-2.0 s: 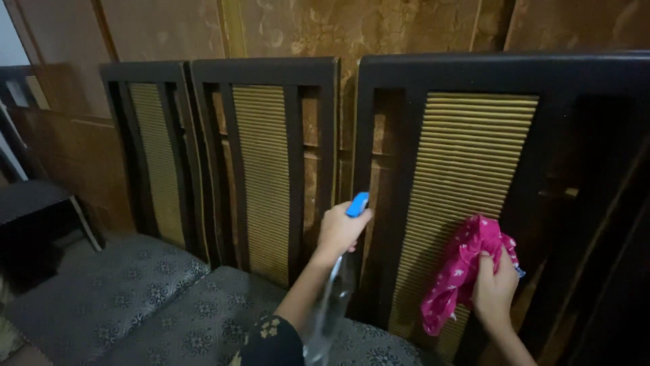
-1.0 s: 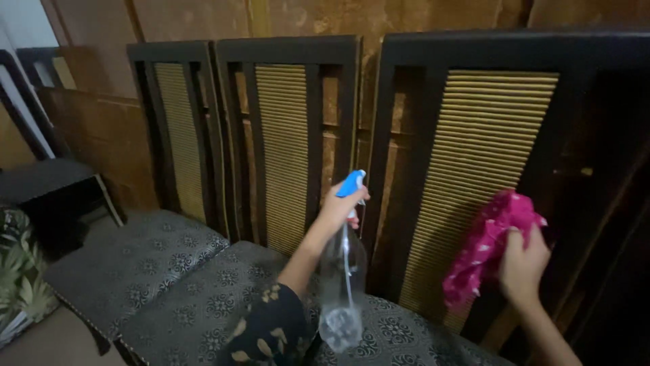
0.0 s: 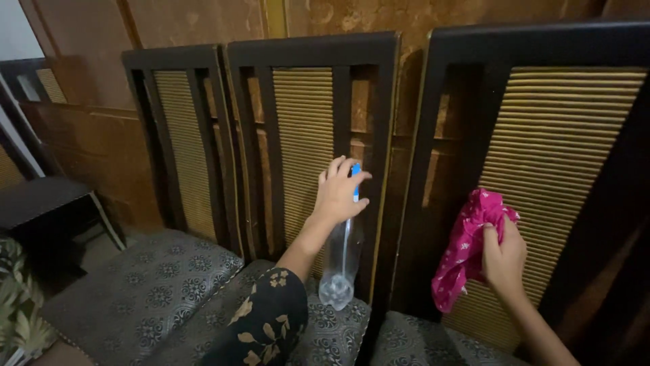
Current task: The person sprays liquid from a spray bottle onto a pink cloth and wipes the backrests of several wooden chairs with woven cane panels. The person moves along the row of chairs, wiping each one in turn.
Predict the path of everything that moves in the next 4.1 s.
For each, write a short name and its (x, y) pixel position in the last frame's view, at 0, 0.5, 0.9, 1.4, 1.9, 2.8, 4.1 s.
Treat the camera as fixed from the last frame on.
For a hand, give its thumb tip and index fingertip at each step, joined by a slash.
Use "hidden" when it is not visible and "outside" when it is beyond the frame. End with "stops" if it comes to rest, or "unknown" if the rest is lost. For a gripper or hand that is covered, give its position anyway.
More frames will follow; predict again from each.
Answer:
clear spray bottle with blue nozzle: (343, 242) (376, 176) stops
pink patterned cloth: (470, 242) (534, 196) (629, 89) (520, 79) outside (589, 76) (599, 82)
left hand: (365, 201)/(367, 173) (457, 168)/(454, 132) (504, 86)/(498, 45) (501, 38)/(468, 28) (499, 43)/(471, 20) (488, 47)/(461, 26) (481, 42)/(451, 31)
right hand: (489, 225)/(487, 219) (553, 188)/(561, 168) (611, 67)/outside (475, 70)/(496, 23) (643, 63)/outside (574, 59)/(609, 12) (575, 69)/(634, 4)

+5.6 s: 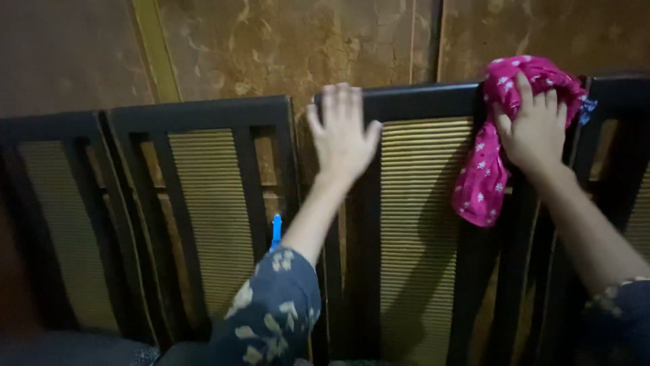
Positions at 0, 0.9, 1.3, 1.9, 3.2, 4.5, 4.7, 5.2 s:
pink patterned cloth: (511, 124) (513, 273) (495, 198) (449, 259) (431, 311) (420, 200) (449, 211) (418, 248)
left hand: (375, 124)/(346, 92) (432, 217)/(446, 184) (426, 217)/(431, 178) (422, 275)/(430, 221) (368, 207)/(370, 208) (353, 207)/(366, 215) (354, 209)/(362, 217) (352, 206)/(360, 213)
right hand: (493, 112)/(522, 73) (503, 226)/(513, 219) (463, 149)/(477, 138) (452, 265)/(468, 231) (423, 324)/(395, 292) (407, 210)/(417, 166) (432, 207)/(462, 172) (411, 258)/(417, 214)

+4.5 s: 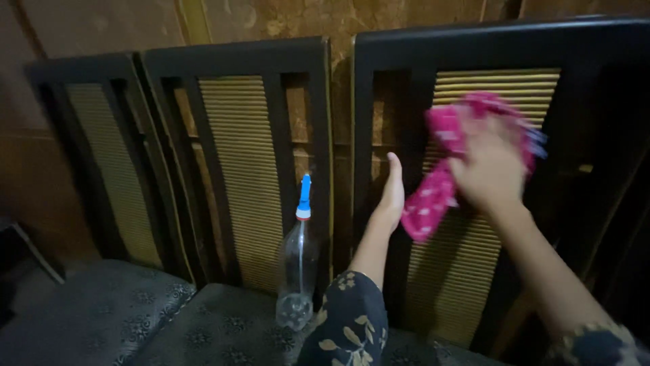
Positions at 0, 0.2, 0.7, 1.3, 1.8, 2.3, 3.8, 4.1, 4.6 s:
pink patterned cloth: (467, 150) (500, 165) (456, 203) (429, 236) (459, 258) (475, 265) (413, 173) (376, 105) (366, 225)
left hand: (389, 154)/(402, 166) (391, 156)/(397, 167) (389, 153)/(396, 163) (393, 155)/(393, 163) (404, 162)/(401, 167) (407, 158)/(402, 162) (346, 143)/(360, 144) (323, 145)/(359, 151) (328, 163)/(357, 172)
right hand: (450, 160)/(470, 110) (481, 160)/(526, 119) (446, 213)/(461, 167) (418, 246)/(417, 209) (448, 238)/(491, 249) (462, 274)/(446, 241) (406, 184)/(406, 138) (358, 114)/(359, 64) (358, 230)/(360, 203)

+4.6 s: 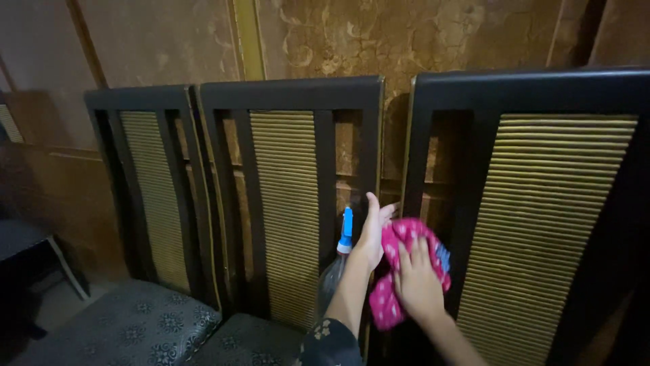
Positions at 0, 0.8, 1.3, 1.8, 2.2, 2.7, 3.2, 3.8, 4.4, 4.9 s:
pink patterned cloth: (406, 264) (420, 162) (423, 187) (426, 221) (425, 252) (419, 271) (419, 272) (416, 287) (460, 229) (470, 105)
left hand: (368, 196)/(395, 205) (391, 207)/(400, 201) (392, 207)/(407, 205) (393, 205)/(415, 212) (417, 224)/(412, 210) (423, 230)/(402, 202) (420, 230)/(402, 200) (421, 230)/(403, 199) (431, 188)/(421, 179) (412, 70)/(429, 66)
right hand: (397, 269)/(401, 239) (410, 143)/(452, 115) (417, 162)/(438, 165) (409, 207)/(434, 203) (413, 245)/(427, 233) (401, 268)/(427, 259) (400, 271)/(429, 260) (397, 283)/(428, 276) (455, 222)/(479, 188) (428, 83)/(427, 26)

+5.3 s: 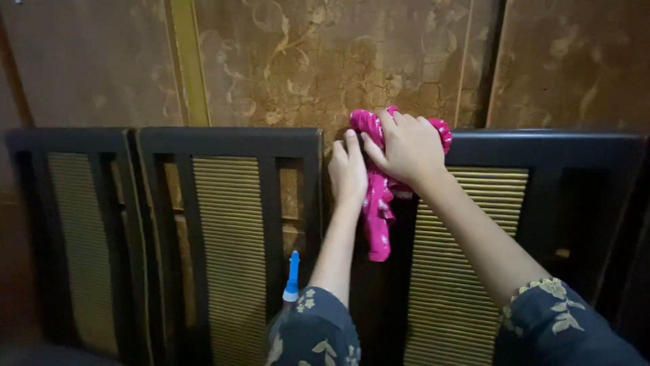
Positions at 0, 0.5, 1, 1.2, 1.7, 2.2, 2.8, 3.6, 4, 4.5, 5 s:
pink patterned cloth: (388, 168) (460, 177) (577, 181) (560, 172) (400, 162) (484, 170) (539, 172) (501, 250) (472, 257) (587, 201) (567, 323)
left hand: (351, 131)/(351, 145) (347, 131)/(346, 148) (347, 129)/(346, 140) (350, 125)/(345, 133) (353, 124)/(354, 135) (349, 127)/(337, 136) (386, 178)/(339, 152) (479, 242)/(449, 203) (448, 264)/(423, 231) (514, 280)/(517, 246) outside/(524, 328)
right hand: (365, 138)/(383, 123) (446, 134)/(470, 129) (585, 129)/(592, 136) (558, 118)/(569, 123) (371, 127)/(398, 119) (460, 131)/(480, 114) (515, 152)/(555, 116) (464, 245)/(478, 207) (434, 260)/(446, 219) (564, 200)/(609, 162) (536, 330)/(560, 295)

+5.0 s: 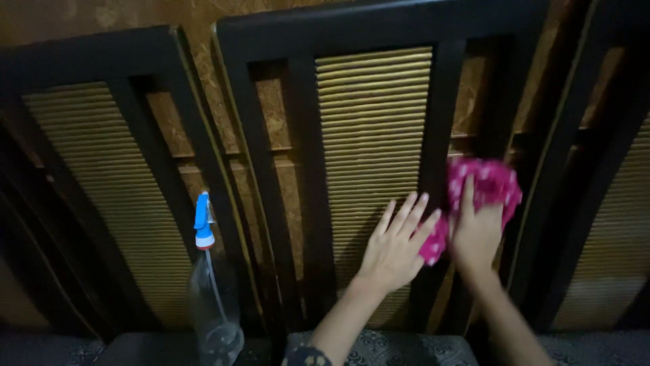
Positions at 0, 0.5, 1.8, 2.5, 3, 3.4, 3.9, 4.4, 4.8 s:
clear spray bottle with blue nozzle: (213, 283) (213, 283) (213, 283) (213, 283) (223, 270) (220, 268) (204, 279) (214, 277) (195, 256)
pink patterned cloth: (477, 198) (457, 250) (307, 294) (275, 315) (250, 318) (228, 298) (218, 299) (225, 275) (196, 271)
left hand: (425, 253)/(438, 211) (376, 276)/(390, 236) (258, 345)/(249, 310) (218, 345)/(207, 302) (170, 301)/(131, 266) (197, 269)/(148, 231) (178, 223)/(147, 200) (165, 203)/(181, 199) (125, 157)/(142, 163)
right hand: (452, 210)/(472, 174) (444, 253)/(470, 222) (287, 340)/(279, 300) (267, 330)/(242, 288) (250, 325)/(262, 290) (229, 303)/(233, 275) (226, 304)/(221, 276) (231, 254)/(235, 224) (203, 240)/(202, 201)

